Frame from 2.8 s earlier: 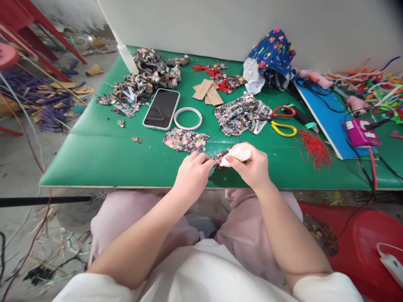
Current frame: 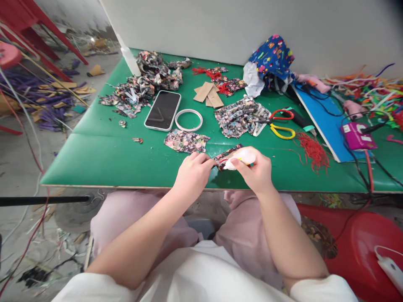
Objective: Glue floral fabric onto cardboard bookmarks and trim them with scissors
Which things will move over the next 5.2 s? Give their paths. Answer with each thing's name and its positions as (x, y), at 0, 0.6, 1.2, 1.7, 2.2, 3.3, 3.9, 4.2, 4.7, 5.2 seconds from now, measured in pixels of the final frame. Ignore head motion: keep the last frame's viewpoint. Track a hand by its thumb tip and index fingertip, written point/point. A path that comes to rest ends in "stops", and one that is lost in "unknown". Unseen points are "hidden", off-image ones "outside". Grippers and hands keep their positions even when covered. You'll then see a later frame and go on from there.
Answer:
white glue bottle: (241, 158) (242, 158) (253, 152) (263, 147) (266, 145) (250, 153) (239, 159) (243, 157) (244, 157) (254, 151)
right hand: (229, 160)/(234, 159) (230, 160)/(236, 158) (243, 151)/(248, 151) (254, 144)/(259, 147) (259, 141)/(264, 145) (240, 153)/(245, 154) (227, 161)/(232, 159) (231, 158)/(237, 158) (231, 158)/(236, 159) (244, 151)/(250, 152)

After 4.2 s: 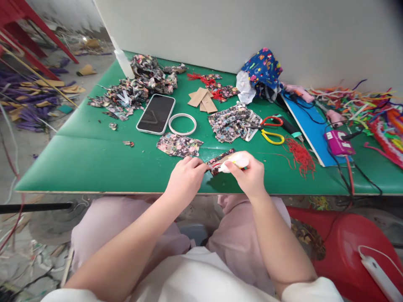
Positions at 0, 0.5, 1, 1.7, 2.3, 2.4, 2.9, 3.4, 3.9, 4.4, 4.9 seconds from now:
white glue bottle: (235, 162) (236, 162) (246, 156) (256, 151) (257, 151) (256, 151) (248, 154) (234, 161) (236, 162) (248, 155) (260, 150)
right hand: (224, 163)/(229, 163) (223, 163)/(229, 163) (236, 155)/(242, 156) (248, 148)/(254, 151) (250, 147)/(254, 151) (249, 148)/(253, 151) (240, 152)/(245, 154) (224, 161)/(229, 162) (225, 162)/(231, 163) (238, 153)/(244, 155) (252, 146)/(256, 151)

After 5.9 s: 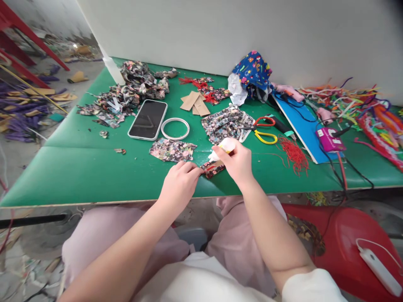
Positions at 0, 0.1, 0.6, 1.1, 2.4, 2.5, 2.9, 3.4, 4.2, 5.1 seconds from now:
white glue bottle: (222, 149) (220, 150) (231, 145) (241, 141) (234, 145) (232, 146) (223, 150) (214, 154) (261, 141) (279, 138)
right hand: (214, 148)/(221, 150) (210, 149)/(220, 153) (221, 142)/(228, 146) (232, 137)/(239, 141) (227, 140)/(233, 142) (225, 141)/(231, 143) (214, 147)/(222, 151) (205, 152)/(214, 155) (258, 132)/(255, 138) (263, 142)/(268, 132)

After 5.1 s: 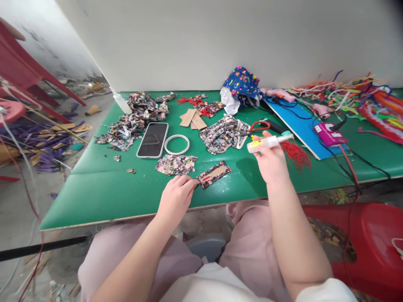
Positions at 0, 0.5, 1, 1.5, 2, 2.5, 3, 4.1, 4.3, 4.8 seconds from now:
white glue bottle: (264, 143) (262, 150) stops
floral fabric piece: (176, 164) (176, 164) (176, 164) (181, 166) (202, 163) (222, 159) (214, 156) (215, 165) stops
left hand: (195, 184)/(200, 182) (185, 190)/(188, 187) (174, 179)/(176, 172) (179, 160)/(181, 161) (199, 145)/(202, 152) (222, 167)/(218, 151) (210, 158)/(208, 140) (201, 171)/(203, 159) stops
right hand: (257, 146)/(261, 136) (250, 155)/(258, 144) (262, 156)/(285, 137) (230, 160)/(232, 143) (209, 149)/(204, 136) (221, 141)/(223, 146) (230, 140)/(232, 146) (229, 149)/(226, 155) (229, 150)/(226, 155) (229, 147)/(222, 156)

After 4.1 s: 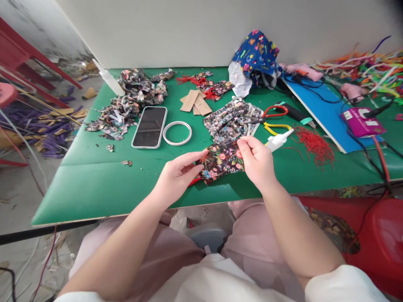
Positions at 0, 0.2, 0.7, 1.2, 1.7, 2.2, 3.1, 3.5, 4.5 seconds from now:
floral fabric piece: (222, 159) (221, 160) (220, 161) (212, 165) (204, 160) (201, 163) (227, 158) (223, 164) (227, 160)
left hand: (205, 166)/(207, 152) (205, 168)/(208, 153) (205, 165)/(207, 150) (197, 154)/(202, 146) (193, 140)/(200, 130) (208, 154)/(215, 136) (223, 165)/(218, 137) (219, 162)/(219, 138) (219, 156)/(211, 139)
right hand: (239, 141)/(235, 147) (240, 141)/(235, 147) (240, 138)/(230, 149) (224, 154)/(224, 161) (214, 160)/(214, 167) (203, 171)/(202, 159) (249, 128)/(241, 122) (234, 138)/(230, 133) (238, 136)/(237, 143)

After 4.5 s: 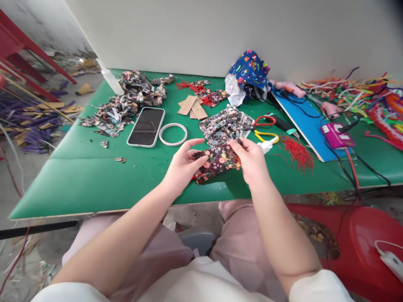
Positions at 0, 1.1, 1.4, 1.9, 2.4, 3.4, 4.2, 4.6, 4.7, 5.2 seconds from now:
floral fabric piece: (218, 161) (211, 171) (213, 170) (209, 171) (211, 172) (209, 172) (216, 168) (218, 168) (215, 169) (212, 171)
left hand: (211, 157)/(205, 141) (194, 162)/(192, 155) (194, 169)/(200, 162) (205, 171)/(210, 152) (202, 171)/(202, 161) (195, 166)/(197, 159) (219, 189)/(217, 166) (218, 187)/(215, 160) (202, 170)/(201, 142) (192, 179)/(202, 158)
right hand: (230, 140)/(228, 146) (219, 154)/(221, 158) (219, 154)/(221, 157) (212, 158)/(210, 160) (216, 155)/(216, 159) (217, 154)/(218, 157) (230, 149)/(231, 148) (239, 152)/(237, 147) (241, 154)/(237, 147) (196, 201)/(198, 163)

